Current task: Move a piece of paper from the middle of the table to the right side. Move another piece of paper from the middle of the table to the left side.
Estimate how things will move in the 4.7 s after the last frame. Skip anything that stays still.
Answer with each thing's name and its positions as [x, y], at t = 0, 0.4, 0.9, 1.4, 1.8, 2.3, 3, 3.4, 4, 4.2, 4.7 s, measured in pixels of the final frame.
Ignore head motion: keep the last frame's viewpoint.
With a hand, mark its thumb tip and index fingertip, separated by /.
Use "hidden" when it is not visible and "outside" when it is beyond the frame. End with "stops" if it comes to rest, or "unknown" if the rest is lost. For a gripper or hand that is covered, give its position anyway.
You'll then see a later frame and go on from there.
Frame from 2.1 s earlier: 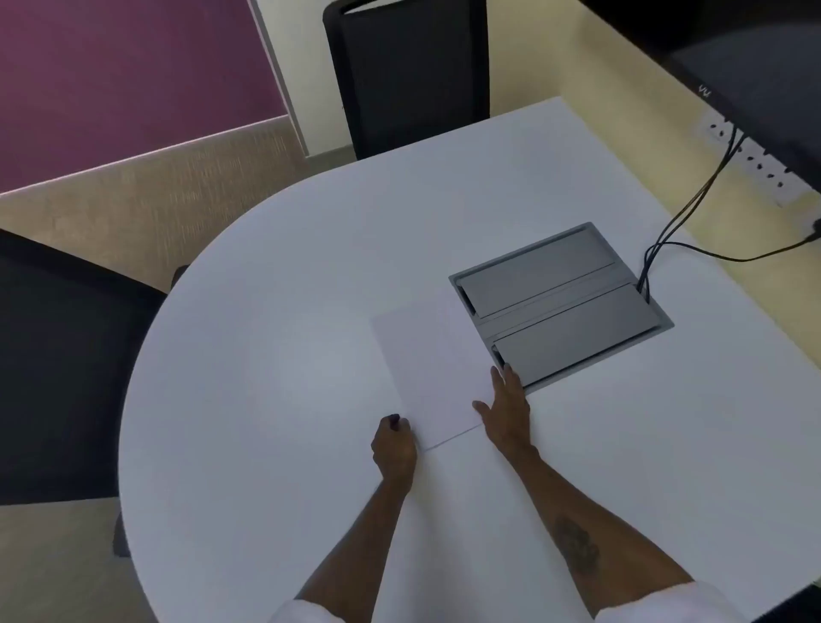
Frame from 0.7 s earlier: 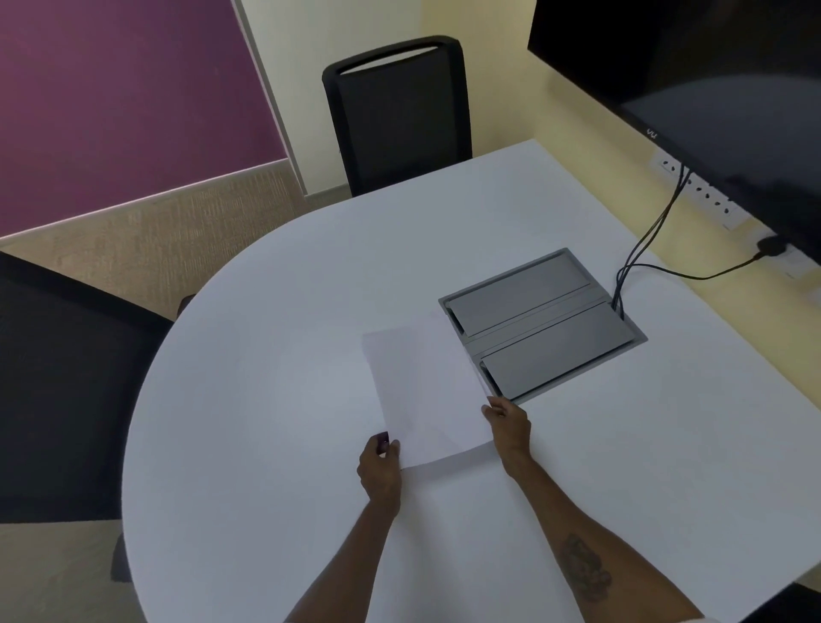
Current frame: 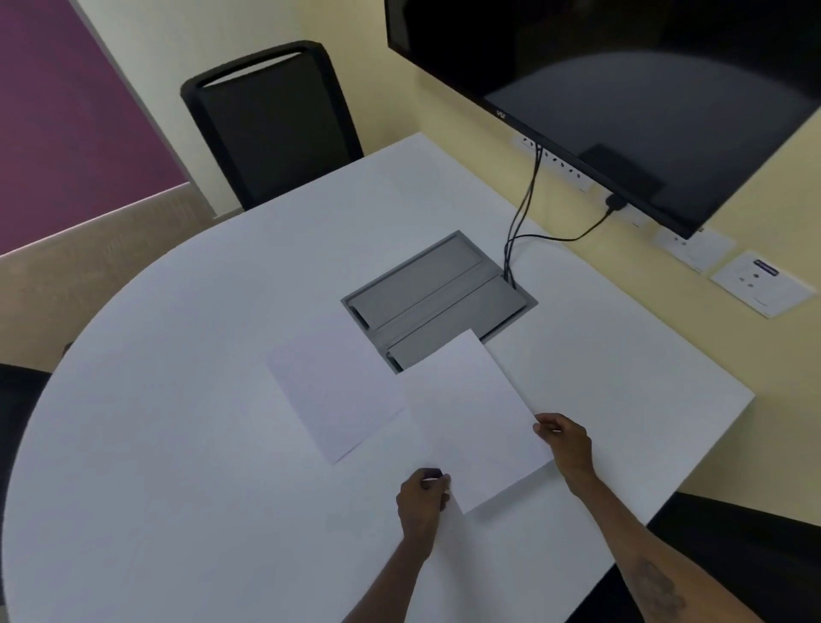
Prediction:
white sheet of paper: [473, 417] [513, 432] [527, 434] stops
white sheet of paper: [336, 385] [336, 385] [336, 385] [336, 385] [336, 385] [336, 385] [336, 385] [338, 384] [338, 389] [340, 389] [323, 396]
small purple marker: [431, 478] [479, 483] [501, 490] [507, 489] [504, 491] [434, 481] [304, 452] [307, 443] [296, 446] [288, 448] [251, 458]
left hand: [451, 481]/[449, 481] [492, 487]/[492, 488] [515, 495]/[516, 495] [522, 492]/[523, 497] [522, 495]/[519, 503] [444, 475]/[452, 486] [317, 449]/[309, 449] [322, 436]/[315, 440] [302, 449]/[305, 442] [295, 451]/[297, 445] [259, 460]/[261, 455]
right hand: [540, 431]/[539, 425] [577, 438]/[573, 434] [592, 436]/[589, 432] [595, 433]/[592, 429] [596, 429]/[594, 425] [526, 432]/[527, 422] [387, 408]/[392, 385] [369, 422]/[377, 391] [370, 418]/[381, 394] [369, 412]/[383, 389] [360, 418]/[367, 402]

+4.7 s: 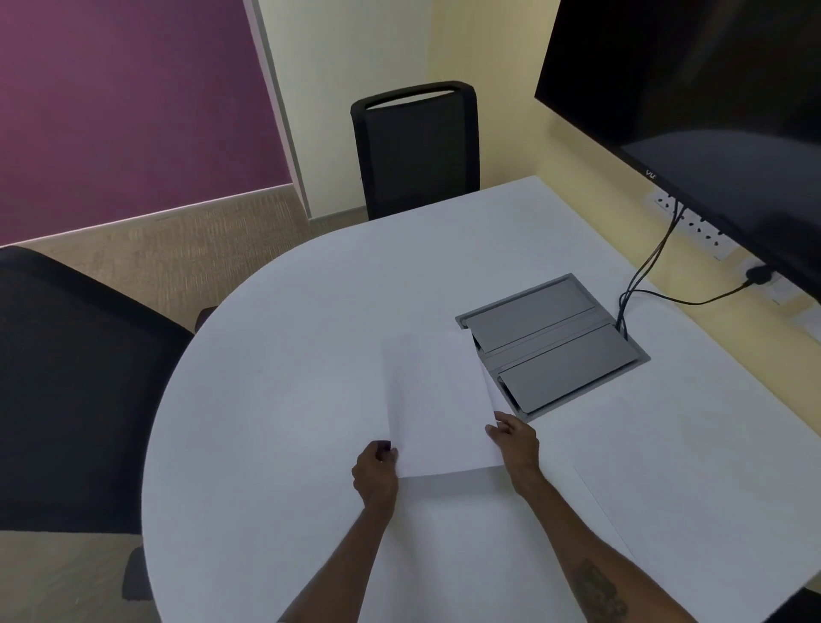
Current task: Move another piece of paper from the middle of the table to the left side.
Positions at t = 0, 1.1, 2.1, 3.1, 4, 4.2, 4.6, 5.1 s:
white sheet of paper: [443, 405] [352, 478] [285, 428] [296, 414] [301, 410] stops
small purple marker: [384, 448] [238, 524] [202, 389] [235, 357] [243, 350] [244, 349] [252, 349] [252, 347]
left hand: [392, 452]/[391, 447] [238, 533]/[248, 522] [198, 392]/[209, 389] [232, 360]/[238, 364] [240, 351]/[245, 357] [241, 349]/[248, 355] [247, 351]/[256, 352] [246, 352]/[257, 350]
right hand: [491, 433]/[495, 420] [372, 565]/[377, 553] [258, 484]/[252, 485] [258, 454]/[259, 454] [261, 445]/[263, 449] [260, 442]/[262, 446] [266, 441]/[266, 443] [268, 441]/[264, 443]

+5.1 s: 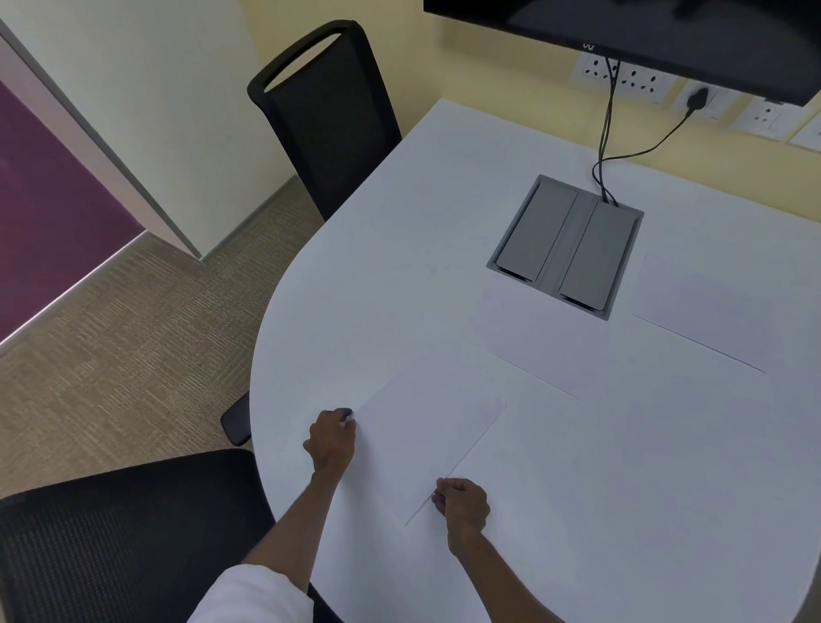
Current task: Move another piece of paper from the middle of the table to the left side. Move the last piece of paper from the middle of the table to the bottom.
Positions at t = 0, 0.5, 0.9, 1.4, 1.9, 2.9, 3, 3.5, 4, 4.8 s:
white sheet of paper: [539, 335] [539, 335] [539, 335] [539, 335] [535, 339] [544, 359] [541, 359] [536, 389] [533, 418] [397, 593]
small purple marker: [345, 414] [409, 421] [509, 419] [562, 401] [555, 389] [517, 406] [513, 406] [467, 441] [431, 460] outside
left hand: [346, 422]/[349, 413] [413, 423]/[413, 418] [517, 422]/[515, 416] [580, 401]/[569, 401] [570, 382]/[570, 388] [536, 404]/[525, 405] [529, 406]/[519, 405] [480, 445]/[482, 442] [439, 466]/[442, 457] outside/[203, 614]
right hand: [441, 485]/[441, 490] [499, 466]/[496, 475] [587, 407]/[584, 409] [606, 349]/[610, 333] [594, 349]/[599, 325] [616, 374]/[612, 364] [616, 383]/[614, 371] [605, 461]/[602, 445] [588, 534]/[590, 518] outside

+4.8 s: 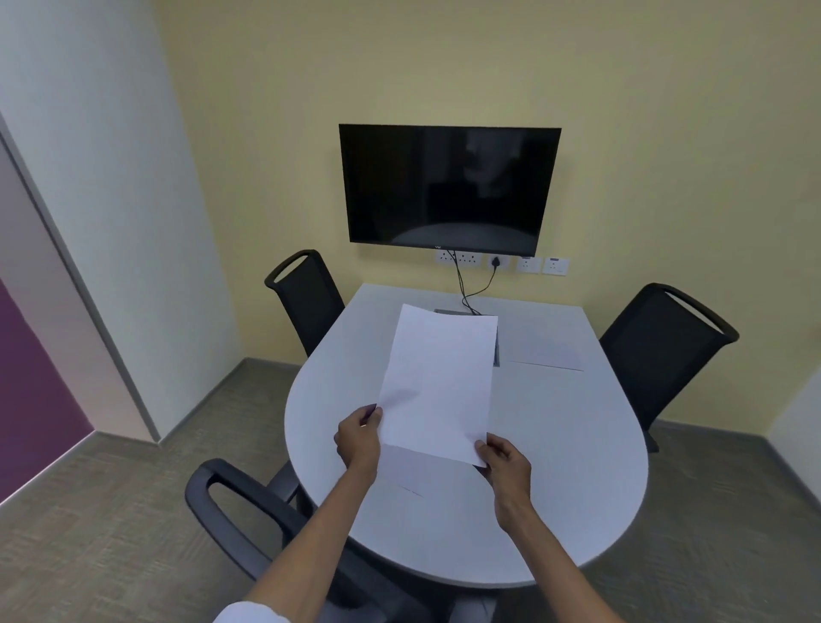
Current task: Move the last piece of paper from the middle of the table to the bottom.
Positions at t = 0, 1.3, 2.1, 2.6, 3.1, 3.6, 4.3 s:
white sheet of paper: [439, 383] [236, 318] [279, 282] [305, 268] [348, 277] [369, 291] [376, 299]
small purple marker: [368, 414] [210, 344] [265, 301] [304, 284] [347, 285] [365, 296] [373, 304]
left hand: [373, 410]/[373, 408] [215, 344]/[220, 343] [266, 302]/[270, 302] [303, 283]/[307, 284] [345, 285]/[348, 287] [363, 296]/[365, 299] [372, 304]/[373, 307]
right hand: [474, 447]/[475, 439] [274, 374]/[280, 371] [300, 333]/[306, 332] [317, 317]/[318, 315] [349, 318]/[350, 320] [359, 325]/[360, 328] [363, 330]/[363, 330]

